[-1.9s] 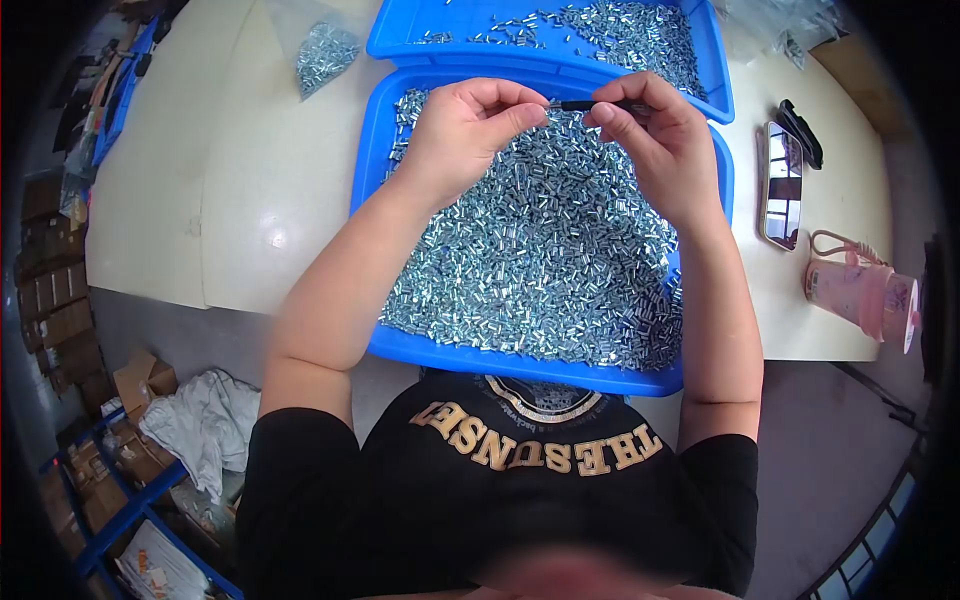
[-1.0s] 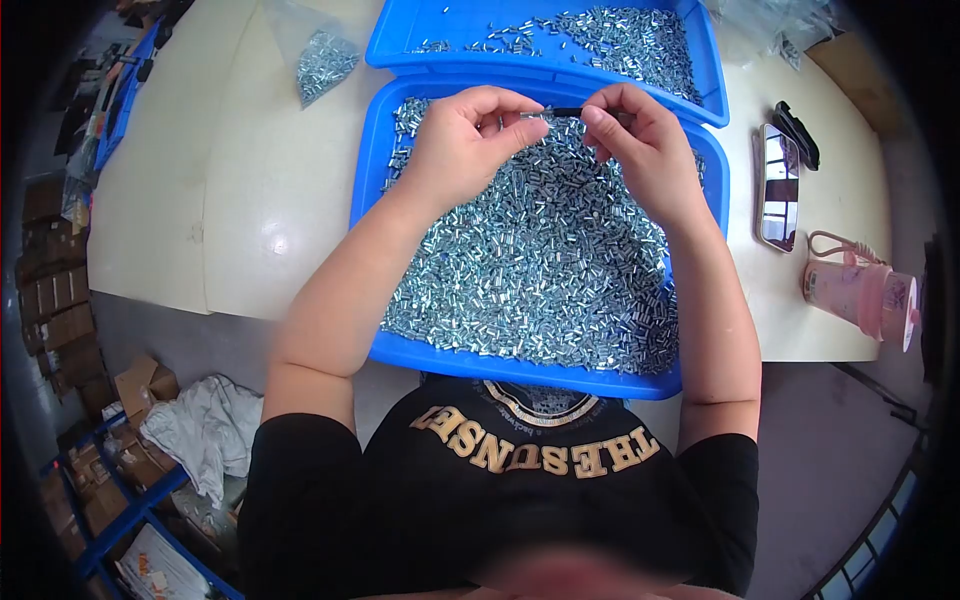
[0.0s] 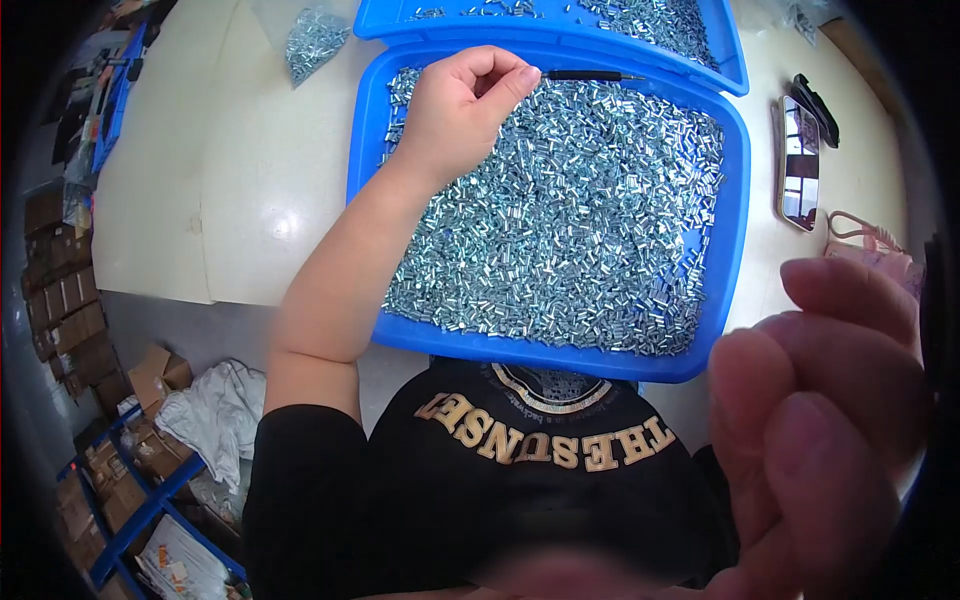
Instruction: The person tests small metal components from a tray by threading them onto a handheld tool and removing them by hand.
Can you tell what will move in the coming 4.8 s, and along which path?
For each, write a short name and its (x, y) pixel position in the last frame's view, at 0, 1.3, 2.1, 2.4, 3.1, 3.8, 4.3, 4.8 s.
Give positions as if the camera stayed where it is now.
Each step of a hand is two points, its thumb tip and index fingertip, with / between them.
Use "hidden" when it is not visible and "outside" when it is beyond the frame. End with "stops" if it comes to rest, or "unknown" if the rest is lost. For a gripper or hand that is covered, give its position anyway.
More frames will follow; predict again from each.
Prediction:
black thread gauge tool: (585, 75) (584, 76) (582, 77) (582, 76) (582, 76) (581, 75) (588, 88) (595, 101)
right hand: (652, 499)/(698, 549) (749, 517)/(839, 475) (672, 526)/(809, 446) (728, 542)/(859, 441) (855, 361)/(890, 275) (734, 496)/(820, 348) (581, 168)/(584, 109) (590, 106)/(590, 92)

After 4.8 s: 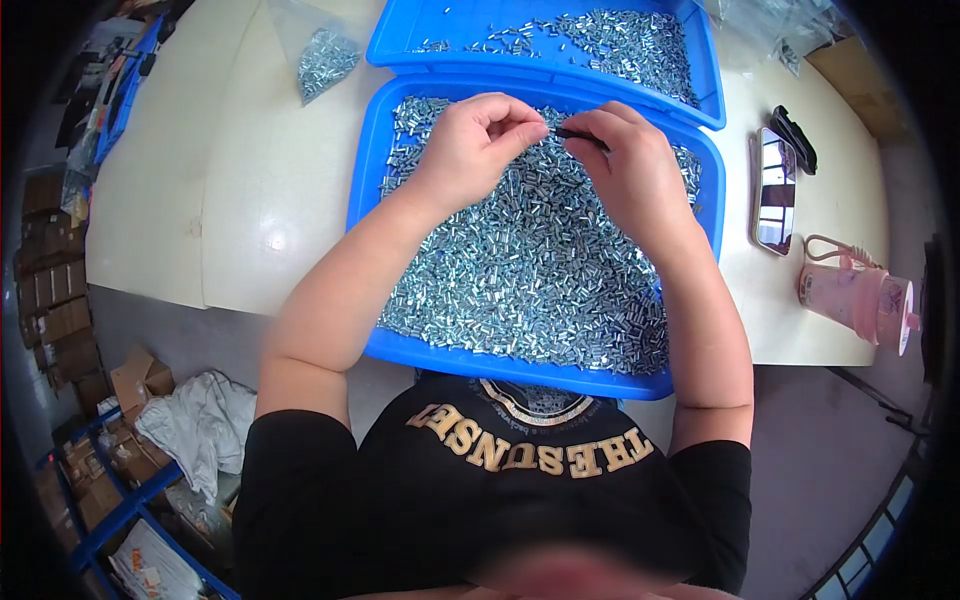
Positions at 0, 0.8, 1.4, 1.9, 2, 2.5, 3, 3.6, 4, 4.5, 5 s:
black thread gauge tool: (581, 136) (585, 132) (571, 138) (597, 103) (589, 108) (578, 118) (572, 113) (567, 115) (575, 121) stops
left hand: (539, 131)/(537, 127) (536, 122)/(535, 132) (541, 132)/(536, 133) (533, 106)/(542, 115) (531, 107)/(542, 114) (539, 126)/(539, 115) (533, 120)/(532, 108) (531, 117)/(529, 109) (534, 127)/(536, 117) (540, 131)/(534, 122) (535, 120)/(528, 134)
right hand: (575, 141)/(576, 128) (581, 140)/(579, 124) (577, 147)/(577, 131) (599, 106)/(593, 93) (594, 109)/(587, 96) (580, 114)/(584, 131) (602, 88)/(588, 130) (578, 114)/(572, 129) (578, 113)/(578, 137) (588, 94)/(581, 139) (572, 125)/(574, 130)

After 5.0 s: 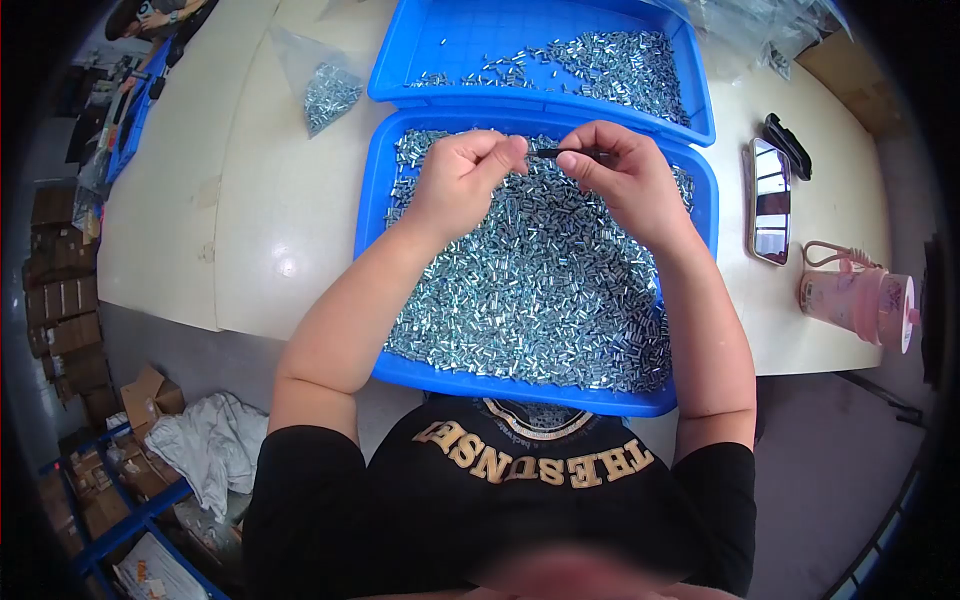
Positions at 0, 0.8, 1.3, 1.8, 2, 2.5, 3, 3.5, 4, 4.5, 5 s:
black thread gauge tool: (566, 151) (571, 149) (572, 151) (594, 118) (574, 169) (570, 166) (580, 153) (575, 162) (578, 172) (579, 173) (570, 166)
left hand: (526, 152)/(521, 165) (526, 147)/(520, 156) (523, 141)/(518, 160) (445, 95)/(512, 134) (436, 94)/(532, 110) (540, 161)/(549, 128) (547, 191)/(543, 165) (526, 152)/(521, 145) (534, 162)/(530, 154) stops
right hand: (561, 154)/(563, 159) (561, 158)/(563, 151) (565, 160)/(567, 150) (582, 132)/(583, 123) (546, 175)/(551, 156) (538, 170)/(539, 161) (553, 158)/(546, 179) (560, 168)/(561, 151) (554, 170)/(553, 150) (553, 166)/(559, 159) (546, 178)/(551, 163)

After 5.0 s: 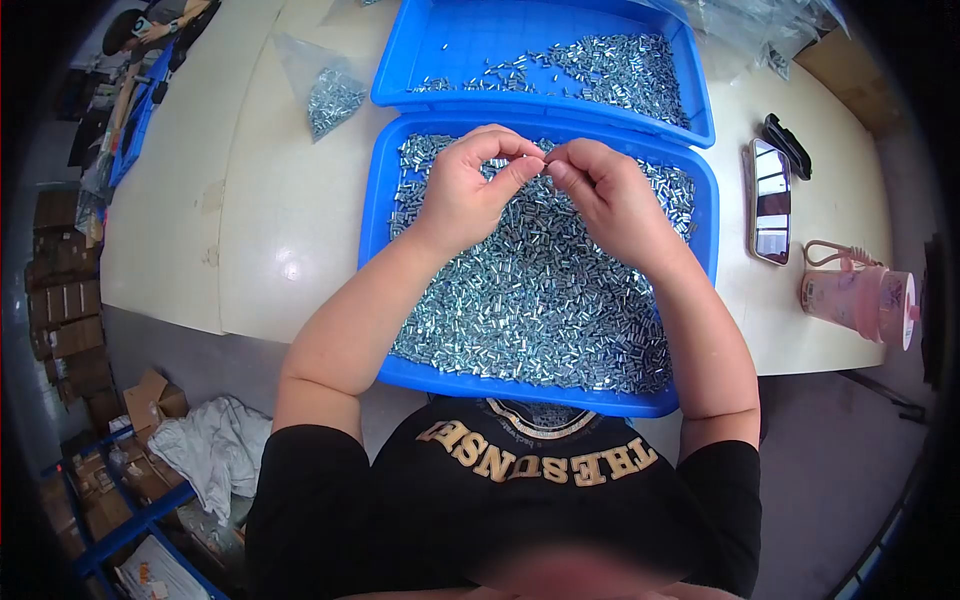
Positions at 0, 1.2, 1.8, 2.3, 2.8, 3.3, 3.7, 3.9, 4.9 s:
black thread gauge tool: (571, 169) (577, 177) (577, 172) (580, 169) (579, 169) (583, 171) (589, 161) (579, 134) (567, 150)
left hand: (538, 166)/(536, 157) (537, 166)/(533, 158) (543, 170)/(537, 167) (537, 171)/(529, 168) (541, 175)/(536, 172) (543, 178)/(535, 171) (531, 160)/(531, 183) (530, 154)/(526, 150) (531, 164)/(524, 155)
right hand: (548, 181)/(553, 166) (553, 169)/(558, 171) (563, 178)/(562, 175) (567, 178)/(570, 164) (567, 180)/(570, 165) (568, 173)/(573, 164) (587, 158)/(591, 143) (593, 132)/(590, 124) (580, 129)/(585, 167)

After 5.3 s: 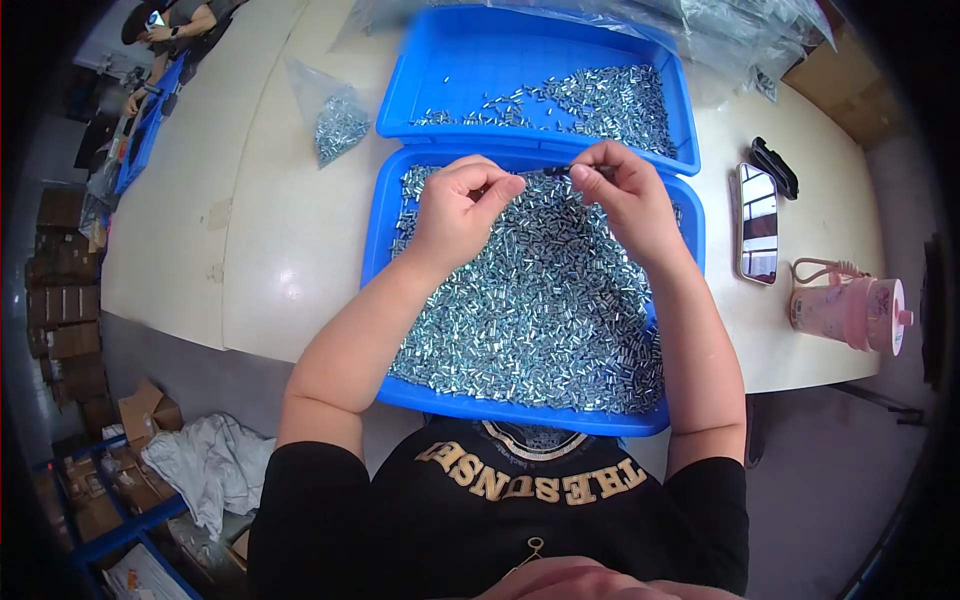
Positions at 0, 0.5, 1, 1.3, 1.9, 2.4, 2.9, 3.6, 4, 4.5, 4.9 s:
black thread gauge tool: (564, 171) (579, 152) (593, 157) (697, 132) (708, 117) (700, 115) (697, 115) (673, 118) (577, 167) (563, 169) (558, 170)
left hand: (523, 189)/(517, 185) (636, 575)/(668, 559) outside/(578, 577) (655, 341)/(629, 330) (654, 156)/(653, 143) (655, 107)/(638, 107) (630, 94)/(635, 105) (568, 83)/(585, 86) (490, 156)/(513, 176) (499, 174)/(520, 164) (500, 181)/(522, 177)
right hand: (575, 163)/(576, 173) (591, 153)/(591, 157) (592, 155)/(594, 156) (688, 124)/(683, 123) (720, 124)/(713, 123) (714, 123)/(709, 124) (710, 121)/(705, 123) (685, 122)/(682, 123) (588, 165)/(590, 163) (566, 171)/(571, 169) (558, 172)/(564, 168)

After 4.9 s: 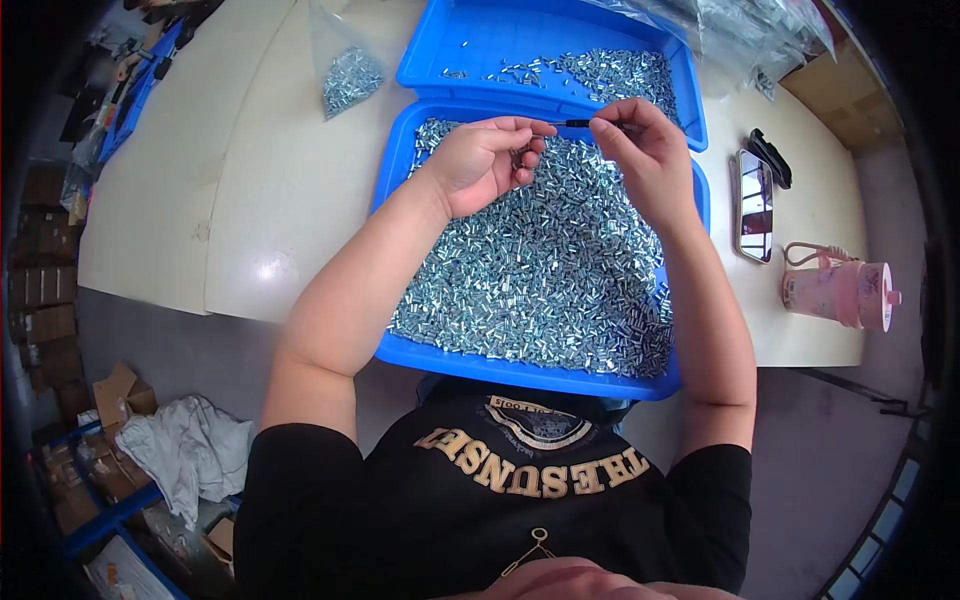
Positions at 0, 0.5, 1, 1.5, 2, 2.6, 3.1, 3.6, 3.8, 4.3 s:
black thread gauge tool: (591, 123) (605, 134) (590, 142) (575, 145) (581, 146) (579, 154) (598, 171) (596, 144) stops
right hand: (592, 123)/(596, 122) (607, 137)/(607, 132) (591, 145)/(596, 138) (586, 141)/(585, 160) (589, 140)/(587, 160) (584, 156)/(586, 160) (586, 163)/(594, 152) (596, 145)/(593, 134) (597, 146)/(599, 150) (598, 138)/(592, 157)

